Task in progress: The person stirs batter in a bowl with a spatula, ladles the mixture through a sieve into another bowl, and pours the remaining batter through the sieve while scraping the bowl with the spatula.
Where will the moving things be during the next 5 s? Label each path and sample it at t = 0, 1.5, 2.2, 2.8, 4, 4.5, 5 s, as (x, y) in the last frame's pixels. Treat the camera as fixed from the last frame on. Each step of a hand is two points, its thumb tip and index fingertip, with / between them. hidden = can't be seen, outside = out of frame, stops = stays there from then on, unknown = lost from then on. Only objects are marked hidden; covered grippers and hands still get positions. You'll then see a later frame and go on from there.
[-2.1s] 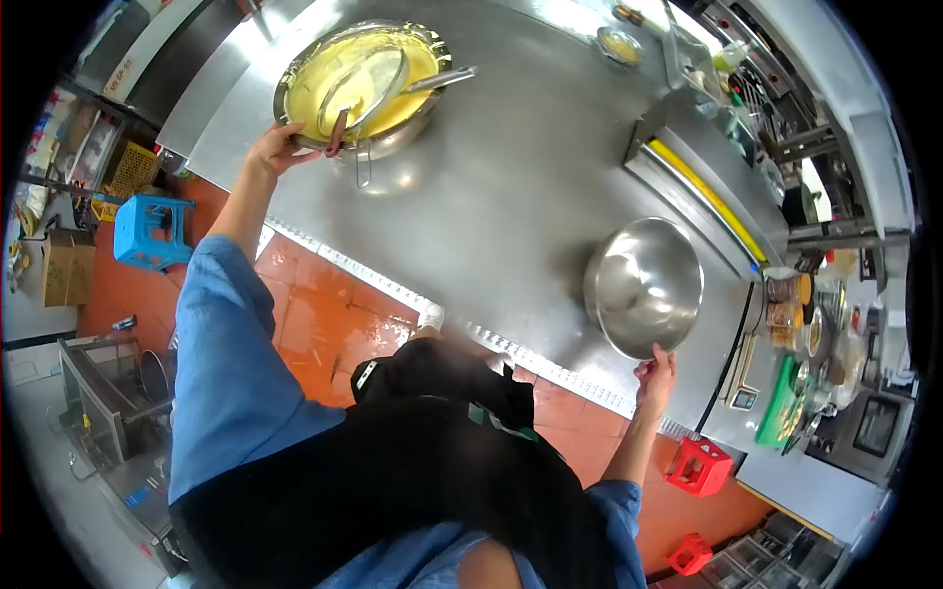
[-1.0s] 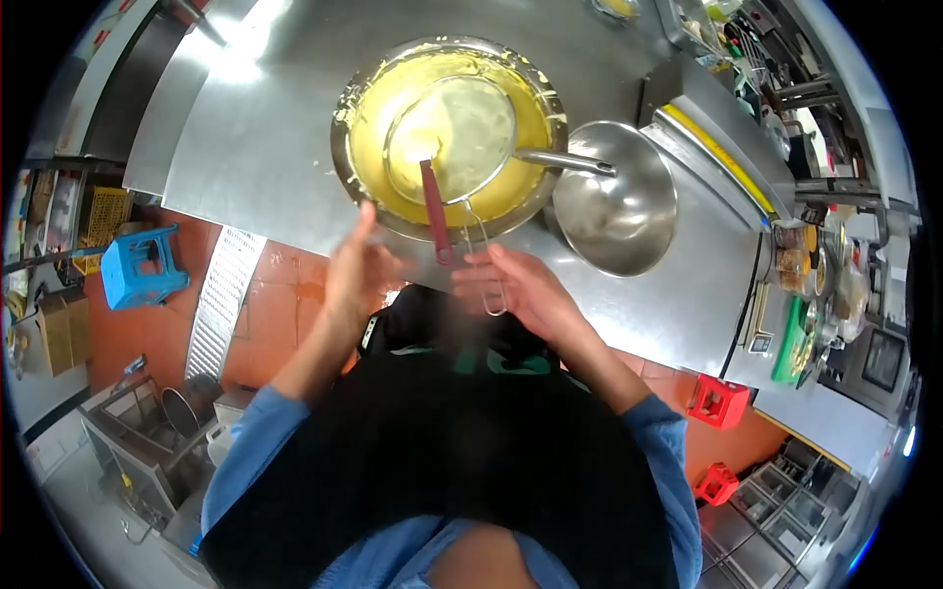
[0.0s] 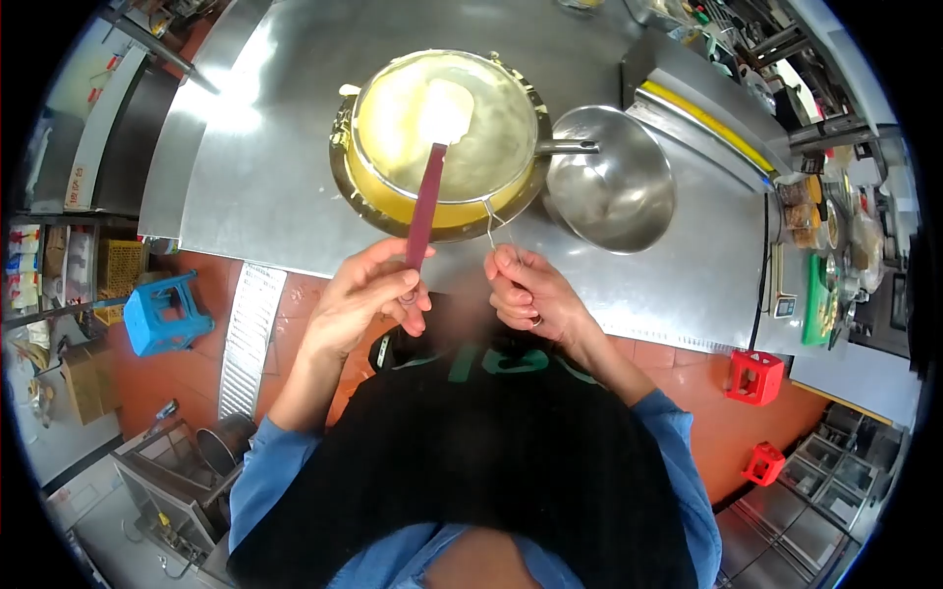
wire-handled mesh sieve: (445, 127) (424, 115) (628, 91) (671, 182) (602, 173) stops
maroon-handled spatula: (432, 184) (508, 164) (734, 178) (711, 232) (596, 211) (652, 197) (541, 155)
steel ladle: (557, 146) (557, 146) (557, 146) (539, 163) (494, 197) stops
left hand: (418, 273)/(430, 254) (567, 244)/(561, 237) (559, 249)/(549, 254) (549, 178)/(553, 157) (531, 273)/(536, 282) (480, 274)/(487, 279) (450, 232)/(461, 233)
right hand: (505, 250)/(498, 275) (544, 233)/(532, 269) (768, 266)/(745, 295) (729, 318)/(704, 319) (603, 278)/(603, 246) (670, 229)/(667, 215) (578, 191)/(562, 168)

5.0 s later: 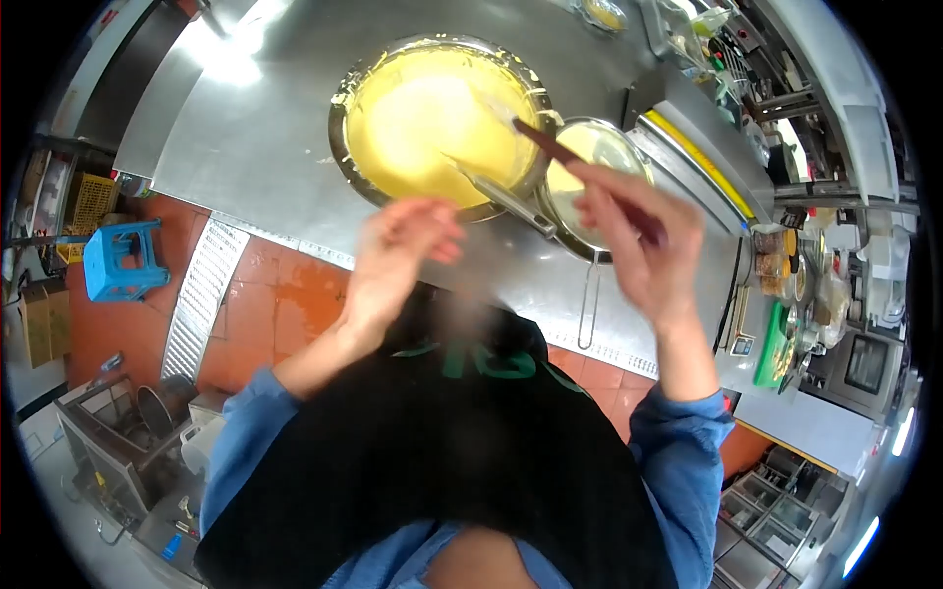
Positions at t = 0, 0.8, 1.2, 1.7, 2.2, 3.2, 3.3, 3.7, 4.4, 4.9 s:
large steel batter bowl: (442, 128) (439, 126) (439, 128) (442, 127) (441, 127) (429, 154) (432, 110) (431, 142) (432, 132) (435, 126)
maroon-handled spatula: (560, 152) (485, 107) (442, 48) (477, 81) (465, 67) (357, 132) (345, 141) (345, 80) (357, 120) (366, 150)
left hand: (449, 210)/(457, 214) (339, 102)/(340, 105) (343, 100)/(345, 101) (343, 96)/(349, 98) (343, 96)/(350, 98) (332, 136)/(334, 123) (331, 137)/(334, 124) (332, 137)/(339, 126) (323, 152)/(335, 149) (320, 182)/(330, 182)
right hand: (593, 193)/(584, 168) (508, 111)/(505, 107) (487, 12)/(464, 18) (532, 59)/(513, 65) (520, 35)/(499, 46) (344, 97)/(346, 89) (380, 148)/(385, 141) (353, 82)/(362, 80) (374, 75)/(380, 68) (412, 181)/(416, 170)

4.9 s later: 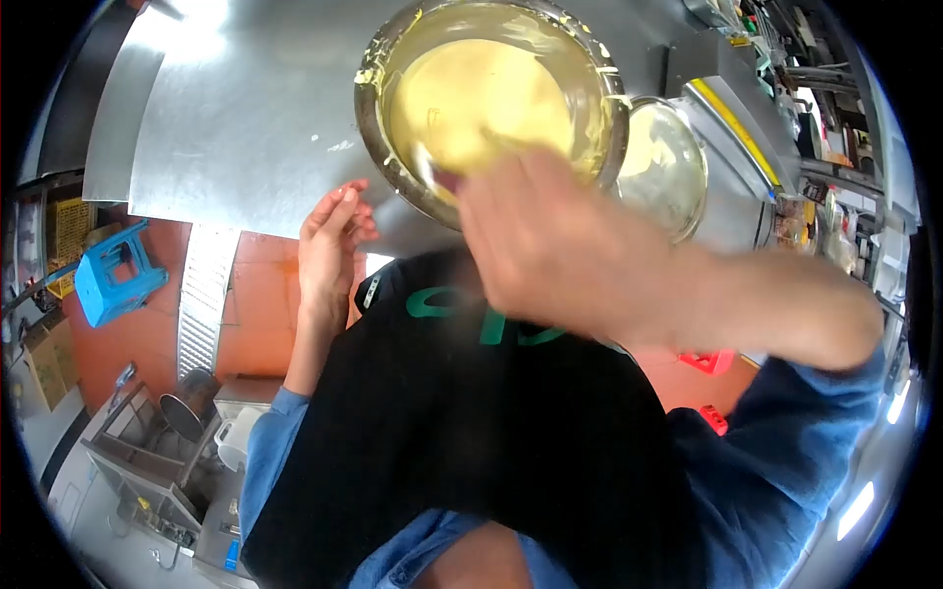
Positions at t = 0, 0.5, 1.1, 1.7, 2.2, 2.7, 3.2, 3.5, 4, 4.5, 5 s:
maroon-handled spatula: (446, 180) (464, 195) (587, 45) (551, 22) (602, 139) (580, 151) (595, 128) (567, 128) (519, 167) (526, 155) (494, 188)
steel ladle: (498, 140) (498, 140) (498, 140) (498, 140) (498, 140) (503, 181) (406, 110) (377, 111) (394, 78) (418, 62) (434, 70)
left hand: (353, 191)/(364, 186) (353, 198)/(363, 195) (348, 167)/(361, 163) (338, 136)/(351, 133) (565, 227)/(586, 183) (478, 174)/(513, 152) (390, 113)/(386, 65) (375, 110)/(373, 63) (398, 106)/(383, 58) (403, 96)/(390, 52) (419, 100)/(410, 53)
right hand: (524, 233)/(530, 221) (528, 285)/(549, 277) (671, 53)/(644, 33) (624, 36)/(582, 16) (641, 114)/(612, 119) (633, 143)/(608, 141) (626, 148)/(622, 146) (617, 124)/(603, 118) (593, 181)/(566, 165) (603, 200)/(573, 162) (578, 244)/(542, 201)

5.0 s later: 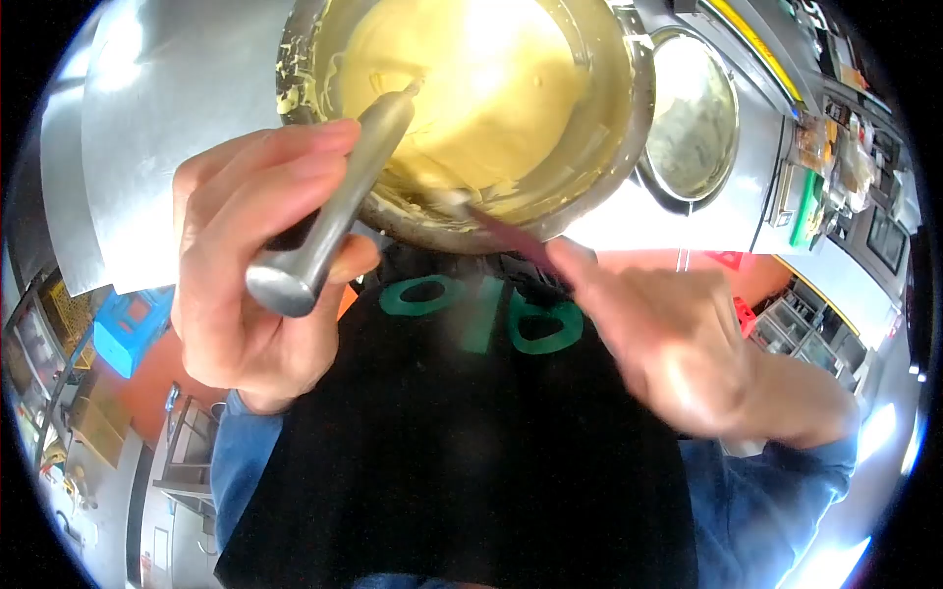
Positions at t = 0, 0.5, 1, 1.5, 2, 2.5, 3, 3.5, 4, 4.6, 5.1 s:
maroon-handled spatula: (504, 233) (536, 225) (617, 204) (759, 196) (715, 158) (769, 208) (520, 185) (441, 247) (417, 284) (448, 247) (460, 212)
steel ladle: (371, 140) (383, 152) (443, 172) (563, 241) (609, 225) (584, 233) (609, 270) (657, 178) (721, 312) (809, 435) (846, 402)
left hand: (366, 236)/(313, 143) (383, 242)/(329, 176) (399, 268)/(354, 229) (553, 309)/(568, 298) (619, 279)/(639, 274) (624, 333)/(635, 307) (567, 289)/(561, 304) (465, 319)/(464, 331) (451, 366)/(458, 372) (479, 315)/(472, 328) (456, 251)/(465, 281)
right hand: (616, 299)/(570, 250) (662, 264)/(639, 237) (703, 297)/(710, 270) (782, 275)/(791, 259) (742, 239)/(749, 215) (769, 309)/(781, 275) (643, 308)/(717, 255) (662, 125)/(627, 123) (756, 240)/(698, 219) (876, 358)/(826, 302) (898, 394)/(872, 349)

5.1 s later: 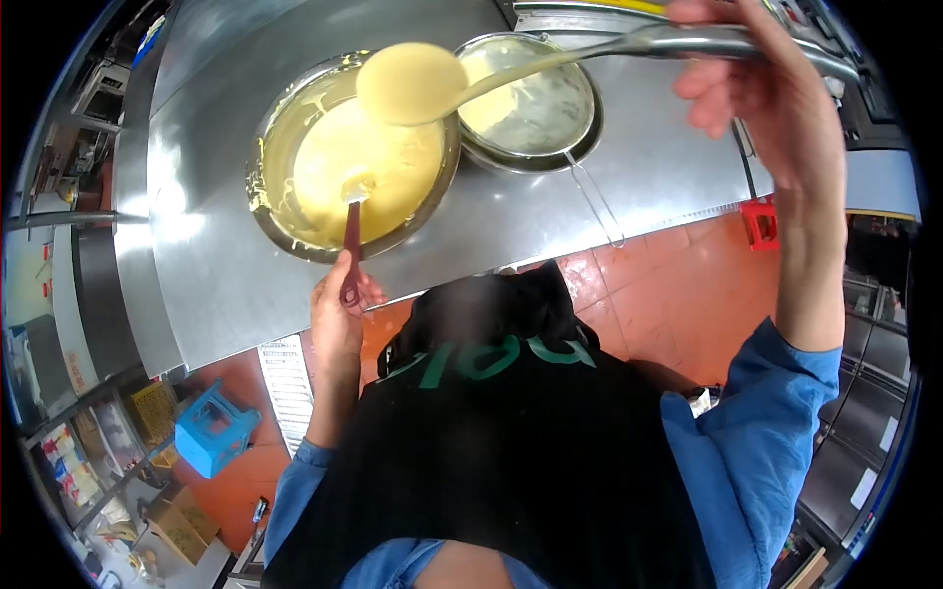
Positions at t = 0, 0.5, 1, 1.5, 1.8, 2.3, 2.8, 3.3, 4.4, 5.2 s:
maroon-handled spatula: (352, 239) (354, 210) stops
steel ladle: (582, 54) (620, 126) (650, 120) (543, 95) (406, 144) (416, 99) (588, 42) (630, 122) (436, 166) (473, 89)
left hand: (333, 252)/(358, 278) (292, 250)/(305, 244) (314, 233)/(310, 225) stops
right hand: outside/(678, 18) (655, 224)/(635, 196) (711, 165)/(695, 151) (651, 111)/(611, 99) (438, 180)/(417, 169) (469, 41)/(464, 68) (746, 2)/(675, 13) (647, 221)/(646, 197) (442, 192)/(448, 168) outside/(553, 30)

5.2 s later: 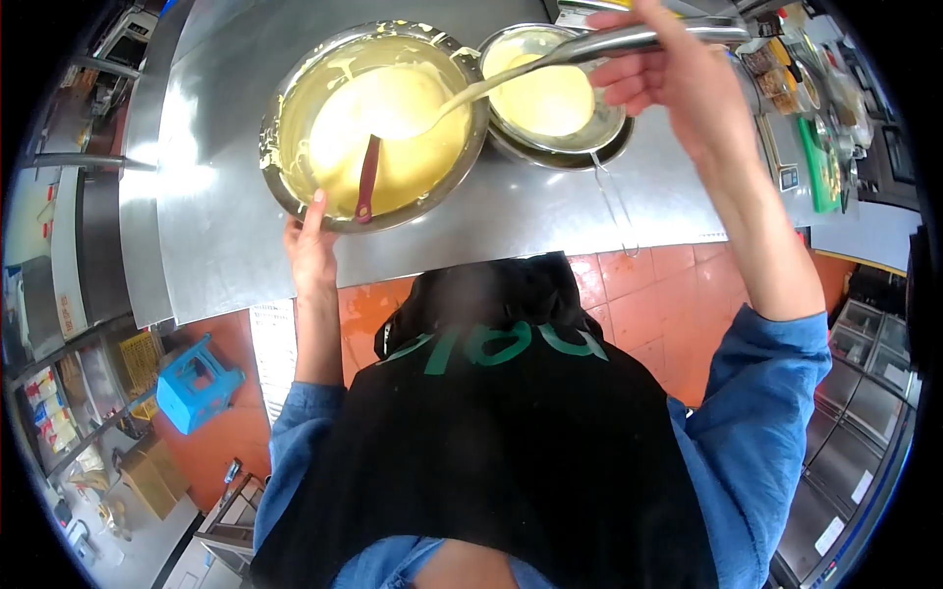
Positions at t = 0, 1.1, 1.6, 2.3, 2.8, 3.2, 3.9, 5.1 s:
large steel batter bowl: (374, 127) (362, 129) (356, 138) (363, 132) (375, 123) (387, 122) stops
steel ladle: (523, 69) (668, 137) (442, 120) (506, 97) (669, 89) (637, 138) (619, 143) (655, 126)
left hand: (320, 194)/(314, 190) (317, 194)/(314, 191) (319, 192)/(313, 189) (320, 191)/(311, 188) (313, 192)/(311, 190) (592, 222)/(585, 216) (595, 174)/(598, 210) (564, 171)/(564, 211)
right hand: outside/(608, 27) (780, 180)/(745, 169) (475, 170)/(462, 145) (599, 21)/(571, 64) (821, 120)/(765, 113) (657, 236)/(665, 199) (651, 230)/(659, 222) (696, 151)/(678, 148)

